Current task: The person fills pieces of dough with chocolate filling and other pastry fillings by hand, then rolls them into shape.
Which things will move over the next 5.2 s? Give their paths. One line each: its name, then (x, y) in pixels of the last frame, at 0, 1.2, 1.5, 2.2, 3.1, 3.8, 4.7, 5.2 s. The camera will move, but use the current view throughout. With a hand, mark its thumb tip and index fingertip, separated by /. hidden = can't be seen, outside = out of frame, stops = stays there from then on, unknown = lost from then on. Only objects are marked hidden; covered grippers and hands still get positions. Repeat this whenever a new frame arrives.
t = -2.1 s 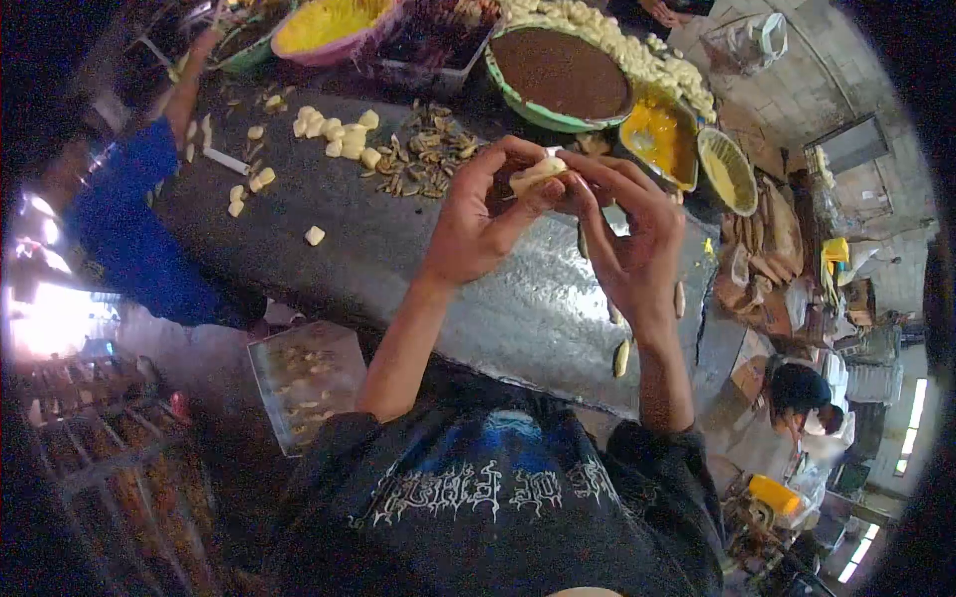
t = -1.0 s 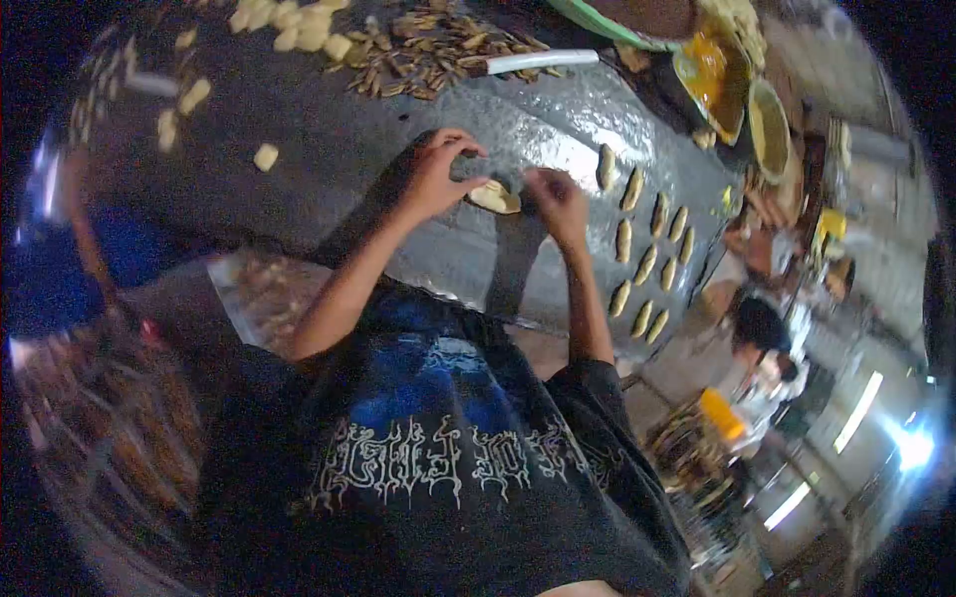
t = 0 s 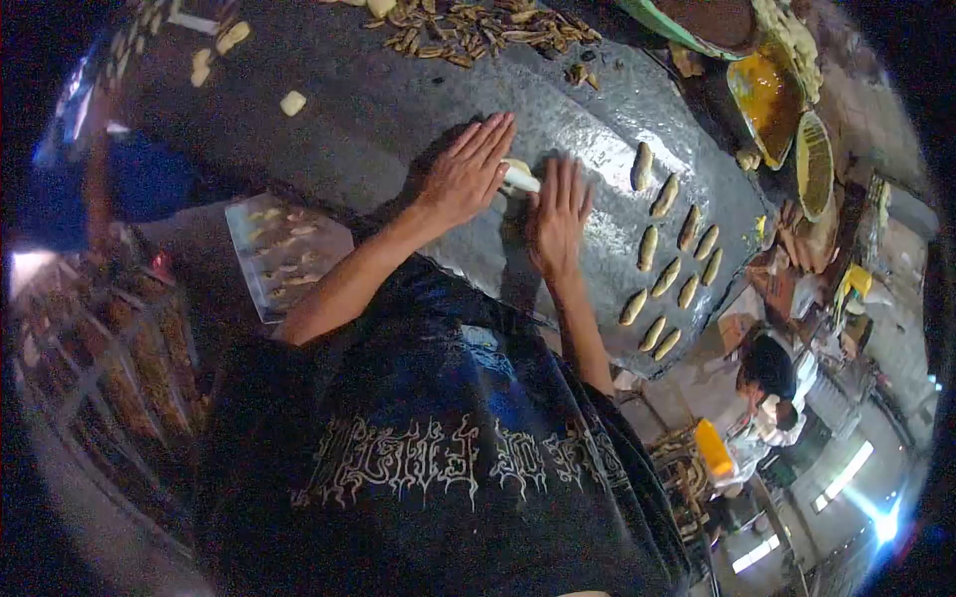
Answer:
filled dough roll: (515, 175) (514, 178) (518, 158) (528, 139) (544, 113) (623, 232) stops
white rolling pin: (518, 179) (523, 132) (517, 120) (584, 84) stops
pale dough piece: hidden hidden hidden hidden hidden hidden outside (316, 86)
left hand: (504, 167)/(513, 125) (535, 210)/(547, 190) (527, 197)/(538, 175) (505, 144)/(518, 129) (515, 155)/(527, 115) (472, 159)/(483, 140) (254, 107)/(256, 96) (308, 79)/(318, 83)
right hand: (536, 194)/(551, 159) (566, 135)/(587, 102) (554, 127)/(577, 90) (527, 163)/(537, 135) (543, 137)/(568, 108) (604, 252)/(625, 261) (334, 0)/outside (318, 106)/(319, 70)

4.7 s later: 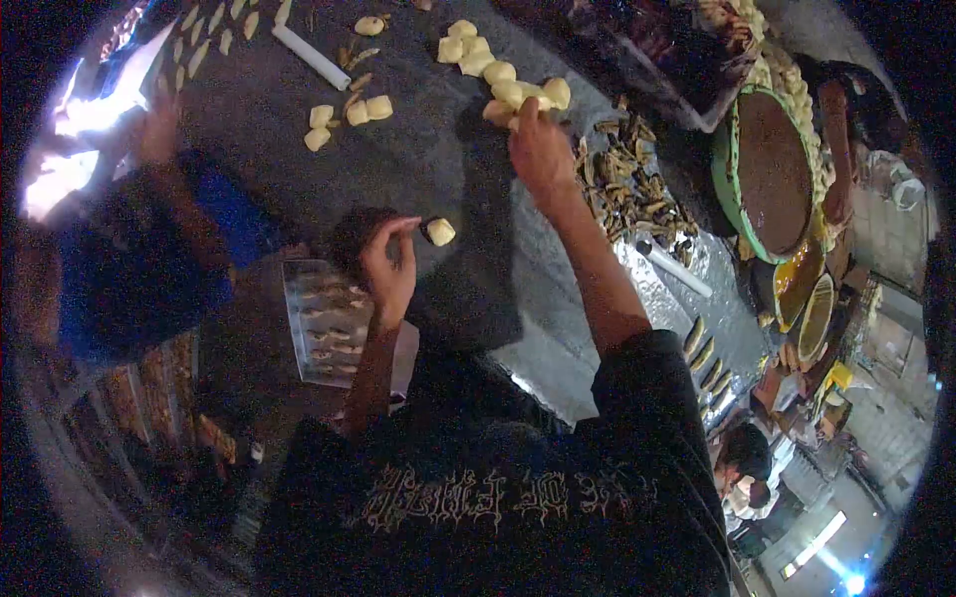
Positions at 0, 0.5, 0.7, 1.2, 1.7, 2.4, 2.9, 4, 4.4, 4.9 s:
pale dough piece: (521, 122) (496, 247) (545, 284) (621, 420) (662, 423) hidden hidden (633, 492) (620, 481) (661, 447)
pale dough cube: (547, 156) (547, 156) (547, 156) (547, 156) (547, 156) (547, 156) (546, 174) (642, 426) (694, 385) (746, 335)
stretched dough lump: hidden hidden hidden hidden hidden (511, 124) (495, 141) (598, 498) stops
left hand: (407, 228)/(413, 218) (483, 231)/(483, 230) (511, 247)/(510, 252) (593, 386)/(590, 373) (587, 419)/(593, 403) (514, 222)/(513, 208) (489, 158)/(477, 148) (662, 520)/(655, 513) (647, 483)/(655, 470) (640, 428)/(656, 399)
right hand: (507, 130)/(526, 109) (503, 278)/(511, 241) (547, 315)/(567, 279) (620, 430)/(632, 417) (658, 422)/(656, 403) (584, 201)/(595, 182) (556, 181)/(558, 169) (628, 485)/(628, 466) (639, 454)/(630, 439) (780, 310)/(777, 300)

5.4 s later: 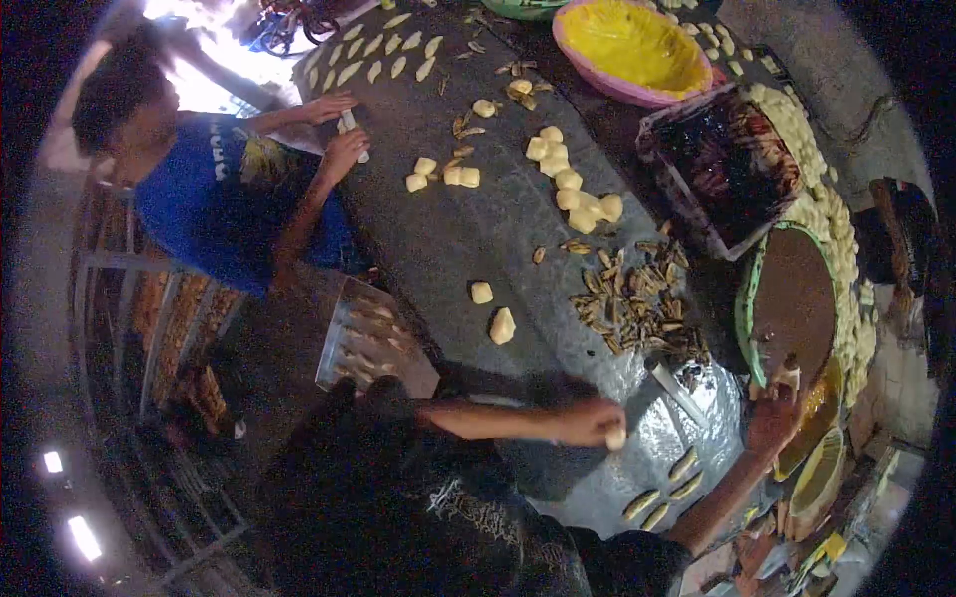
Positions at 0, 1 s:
pale dough piece: (614, 436) (582, 279)
pale dough cube: (787, 378) (596, 360)
dollop of chocolate filling: (790, 363) (603, 360)
left hand: (616, 437)/(618, 430) (564, 342)/(591, 346)
right hand: (789, 395)/(791, 374) (563, 405)/(584, 386)

